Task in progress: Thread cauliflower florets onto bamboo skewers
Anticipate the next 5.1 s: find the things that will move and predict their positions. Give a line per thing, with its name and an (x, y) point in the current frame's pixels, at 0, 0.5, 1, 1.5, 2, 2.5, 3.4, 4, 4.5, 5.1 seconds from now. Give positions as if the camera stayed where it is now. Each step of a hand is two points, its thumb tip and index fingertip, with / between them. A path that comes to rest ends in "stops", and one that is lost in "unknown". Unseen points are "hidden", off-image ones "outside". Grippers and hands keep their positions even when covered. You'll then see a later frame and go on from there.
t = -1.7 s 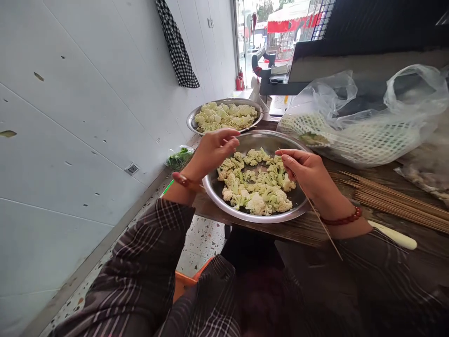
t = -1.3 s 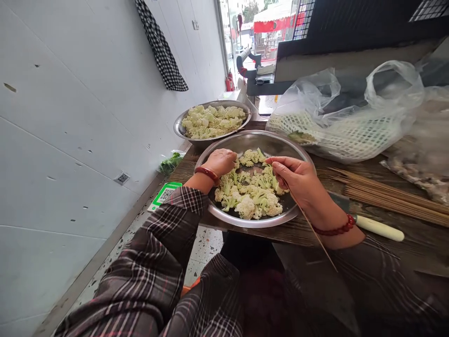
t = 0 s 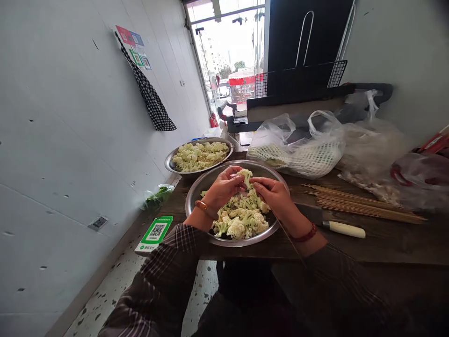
bamboo skewer: (284, 230) (278, 226) (276, 215) (283, 215) (285, 216) (285, 212) (292, 219) (288, 209) (291, 205) (293, 206)
slender cauliflower floret: (245, 176) (234, 174) (237, 171) (242, 171) (246, 173) (252, 175) (243, 169) (261, 172) (263, 170) (264, 168)
left hand: (247, 176)/(243, 172) (237, 173)/(233, 171) (240, 172)/(236, 171) (246, 173)/(239, 171) (249, 177)/(243, 174) (253, 181)/(253, 178) (247, 175)/(242, 169) (254, 182)/(253, 167) (259, 196)/(261, 196) (258, 198)/(264, 196)
right hand: (252, 183)/(247, 182) (252, 187)/(245, 180) (249, 183)/(241, 177) (253, 182)/(243, 177) (255, 182)/(248, 181) (256, 179)/(254, 182) (258, 184)/(254, 186) (266, 175)/(265, 178) (269, 172)/(266, 176) (270, 170)/(267, 175)

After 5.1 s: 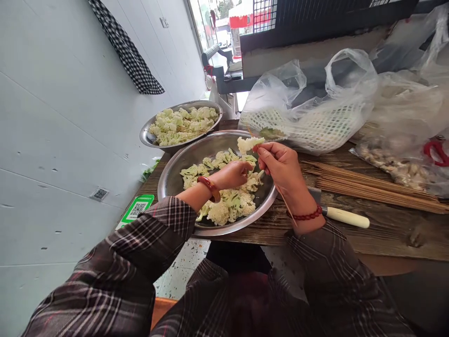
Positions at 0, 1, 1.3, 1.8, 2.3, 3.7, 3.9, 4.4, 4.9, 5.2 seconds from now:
bamboo skewer: (282, 195) (278, 189) (276, 194) (278, 191) (278, 190) (264, 188) stops
slender cauliflower floret: (249, 144) (248, 145) (246, 147) (250, 145) (250, 145) (238, 161) stops
broad cauliflower floret: hidden hidden hidden hidden (250, 162) (219, 140) (220, 140) (217, 139) (215, 139) (221, 143)
left hand: (245, 179)/(252, 176) (243, 155)/(241, 158) (233, 143)/(230, 146) (240, 163)/(242, 165) (246, 173)/(253, 168) (220, 133)/(217, 135) (220, 133)/(220, 136) (224, 136)/(217, 139) (222, 136)/(215, 138) (226, 141)/(228, 137)
right hand: (256, 147)/(253, 153) (257, 150)/(253, 152) (254, 153)/(252, 155) (258, 150)/(254, 152) (257, 150)/(253, 152) (245, 164)/(242, 166) stops

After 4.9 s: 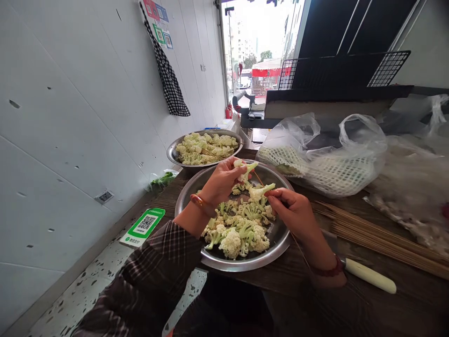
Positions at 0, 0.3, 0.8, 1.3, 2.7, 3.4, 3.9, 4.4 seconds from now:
broad cauliflower floret: (245, 169) (249, 173) (257, 173) (250, 168) (255, 165) (261, 167) (260, 170) (263, 172)
left hand: (252, 168)/(244, 168) (254, 172)/(255, 168) (252, 175)/(258, 170) (243, 167)/(241, 180) (249, 170)/(243, 174) (256, 171)/(252, 170) (255, 171)/(253, 176) (259, 175)/(257, 180)

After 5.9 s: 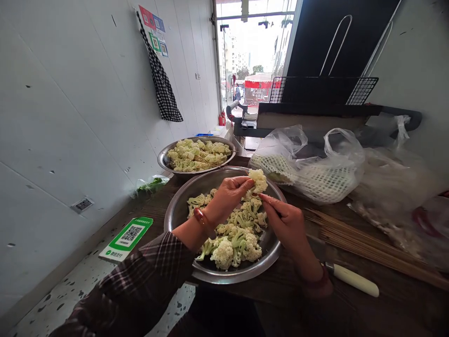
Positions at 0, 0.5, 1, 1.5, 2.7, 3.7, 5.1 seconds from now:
bamboo skewer: hidden hidden (285, 229) (287, 230) (269, 215) (268, 213) (286, 229)
slender cauliflower floret: (254, 192) (262, 191) (266, 186) (264, 186) (252, 198) (252, 198) (261, 189)
broad cauliflower floret: (257, 181) (268, 183) (278, 177) (276, 177) (259, 187) (260, 188) (272, 179)
green-stemmed cauliflower floret: hidden hidden hidden hidden (237, 173) (239, 176) (255, 179)
left hand: (259, 181)/(255, 192) (260, 181)/(264, 188) (251, 206)/(254, 205) (242, 208)/(249, 205) (237, 171)/(236, 170) (242, 174)/(238, 176) (256, 212)/(261, 210)
right hand: (263, 205)/(256, 196) (270, 200)/(263, 199) (274, 195)/(268, 191) (275, 196)/(267, 191) (262, 206)/(257, 205) (262, 205)/(257, 207) (272, 196)/(265, 195)

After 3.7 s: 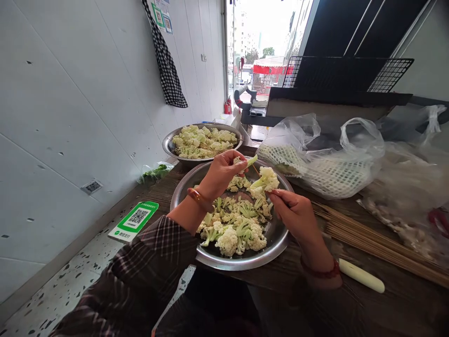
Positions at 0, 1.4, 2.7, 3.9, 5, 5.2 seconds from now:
bamboo skewer: (275, 204) (293, 221) (275, 198) (272, 198) hidden hidden
slender cauliflower floret: (259, 187) (269, 179) (259, 190) stops
broad cauliflower floret: (268, 178) (281, 169) (271, 176) (266, 178) stops
green-stemmed cauliflower floret: (246, 164) (263, 168) (253, 176) (249, 181) stops
small cauliflower floret: hidden hidden (252, 164) (251, 156) stops
left hand: (250, 162)/(245, 164) (261, 202)/(266, 201) (251, 164)/(250, 159) (248, 160)/(245, 158) stops
right hand: (269, 195)/(264, 197) (280, 187)/(272, 185) (271, 193)/(265, 194) stops

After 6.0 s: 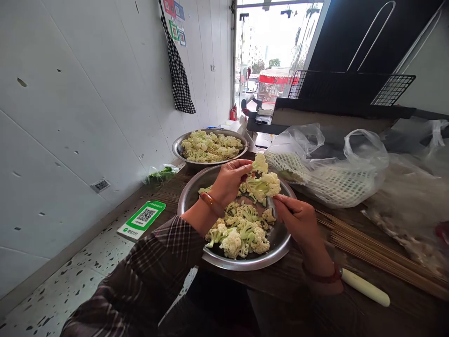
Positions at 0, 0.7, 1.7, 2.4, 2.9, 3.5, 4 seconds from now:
green-stemmed cauliflower floret: (255, 185) (255, 186) (257, 187) (263, 182) (265, 182) (259, 180) (261, 181)
small cauliflower floret: (260, 164) (260, 165) (261, 169) (269, 167) (269, 165) (263, 163) (267, 163)
left hand: (256, 166)/(254, 165) (257, 169)/(255, 168) (259, 174)/(257, 174) (268, 167)/(271, 172) (272, 170)/(269, 172) (264, 163)/(259, 171) (269, 165)/(263, 174)
right hand: (274, 201)/(268, 200) (274, 201)/(271, 207) (275, 201)/(273, 209) (278, 196)/(274, 202) (275, 196)/(269, 201) stops

